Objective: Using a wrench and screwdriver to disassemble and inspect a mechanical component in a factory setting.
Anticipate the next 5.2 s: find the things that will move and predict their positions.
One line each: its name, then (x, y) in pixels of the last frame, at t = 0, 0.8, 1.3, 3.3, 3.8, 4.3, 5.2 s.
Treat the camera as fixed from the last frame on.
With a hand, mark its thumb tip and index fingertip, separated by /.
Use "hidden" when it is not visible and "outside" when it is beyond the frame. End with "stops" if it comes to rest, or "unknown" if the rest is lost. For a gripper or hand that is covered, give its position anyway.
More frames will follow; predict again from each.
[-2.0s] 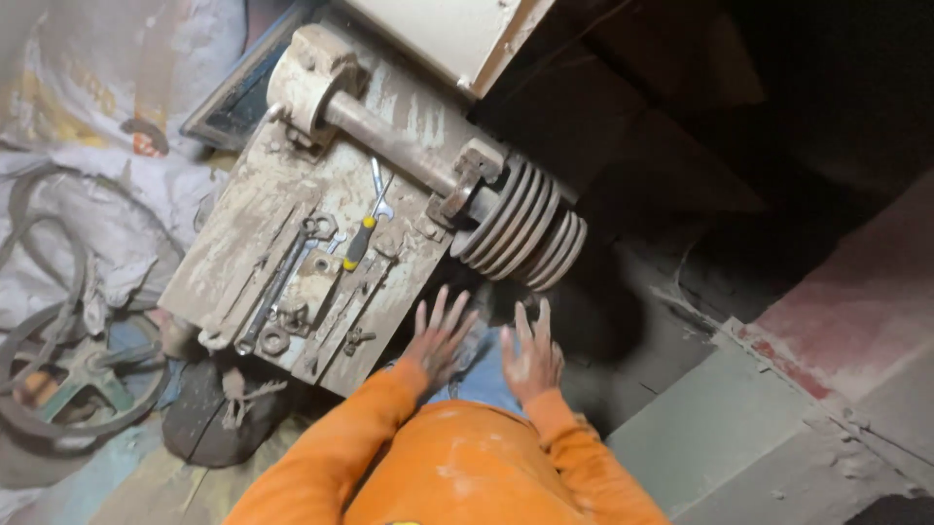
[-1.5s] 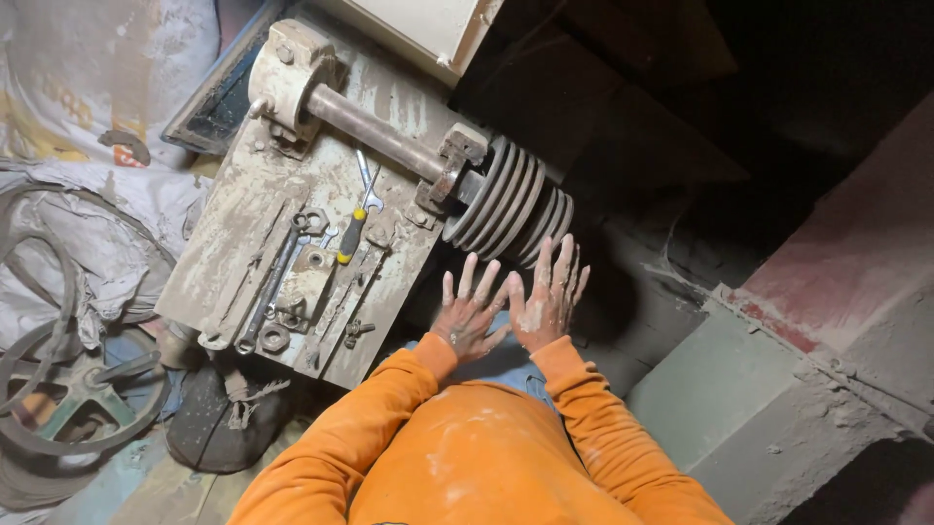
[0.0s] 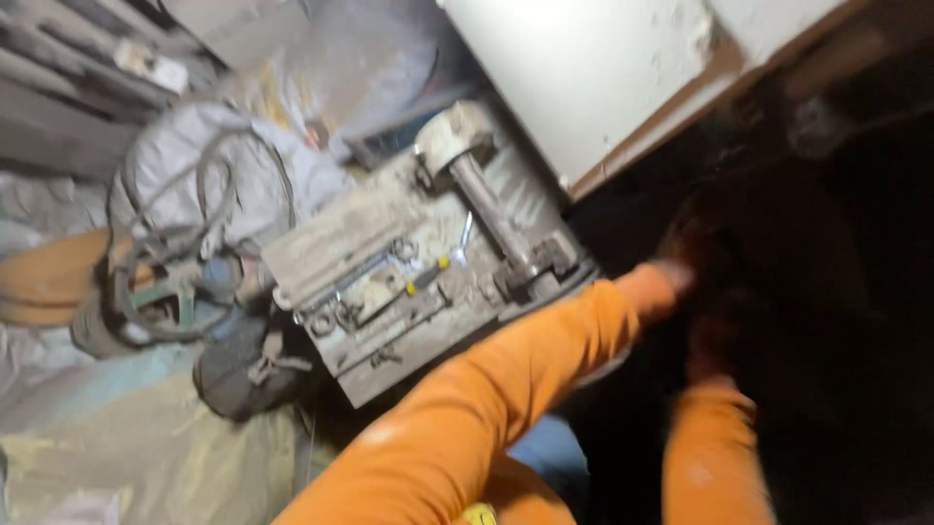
left hand: (659, 323)/(683, 287) (535, 267)/(556, 271) (522, 302)/(530, 316) unknown
right hand: (640, 292)/(670, 274) (634, 299)/(665, 287) (553, 308)/(607, 292) unknown

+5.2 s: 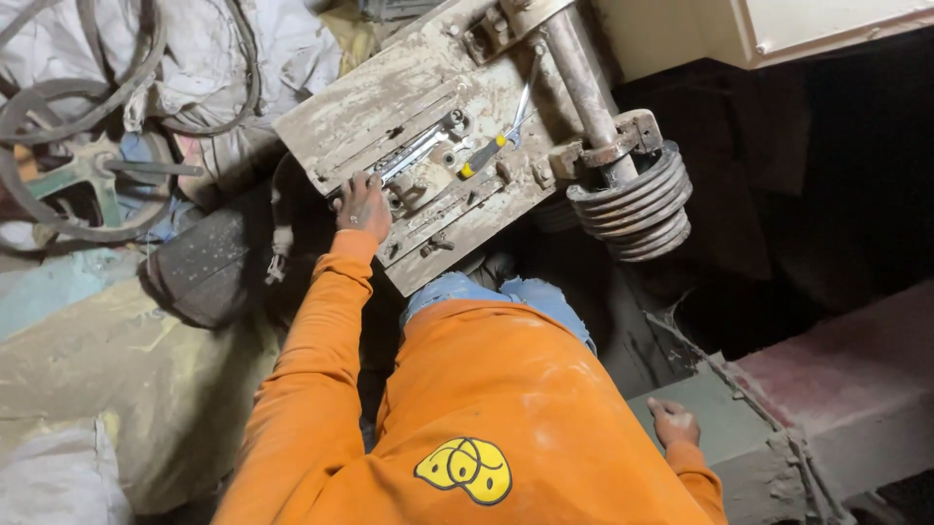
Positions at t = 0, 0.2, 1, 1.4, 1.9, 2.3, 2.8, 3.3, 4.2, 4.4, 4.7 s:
cream metal bearing cap: (414, 185) (414, 185) (416, 187) (466, 174) (615, 154) (641, 150) (647, 146) (642, 154) (612, 172) stops
left hand: (386, 203)/(376, 178) (384, 199)/(373, 171) (416, 200)/(399, 160) (462, 209)/(438, 159) (612, 192)/(601, 142) (626, 184)/(619, 140) (639, 182)/(630, 133) (631, 188)/(611, 121) (578, 200)/(570, 164) (569, 196)/(566, 169) (570, 201)/(565, 170)
right hand: (651, 397)/(657, 400) (645, 401)/(649, 406) (705, 330)/(703, 327) (685, 342)/(685, 341) (692, 348)/(689, 347) (683, 358)/(680, 361) (677, 333)/(678, 332) (695, 177)/(707, 145) (655, 168)/(637, 132) (656, 170)/(639, 136) (657, 168)/(641, 142)

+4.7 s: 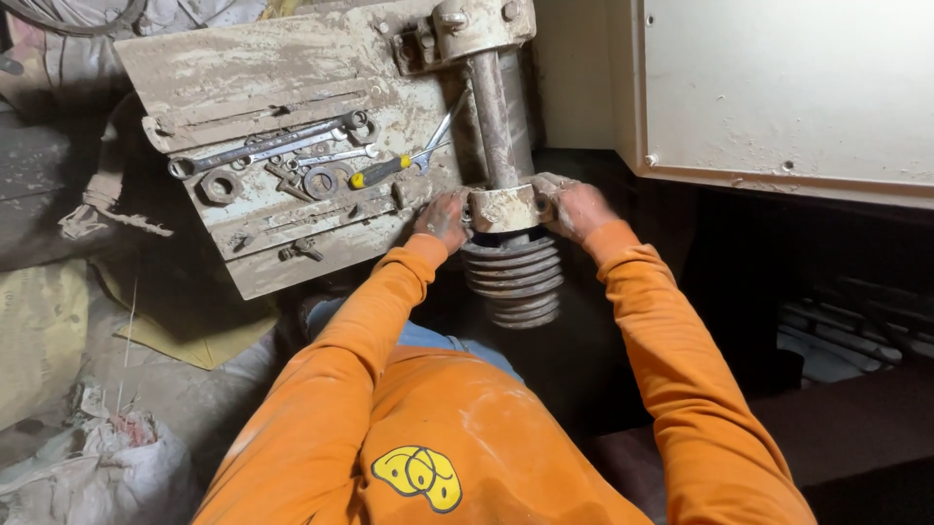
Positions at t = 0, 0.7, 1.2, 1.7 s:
left hand: (457, 223)/(460, 190) (471, 238)/(464, 194) (481, 238)/(487, 194) (342, 266)/(349, 226)
right hand: (539, 213)/(531, 183) (546, 221)/(534, 174) (497, 239)/(501, 201) (494, 243)/(505, 208)

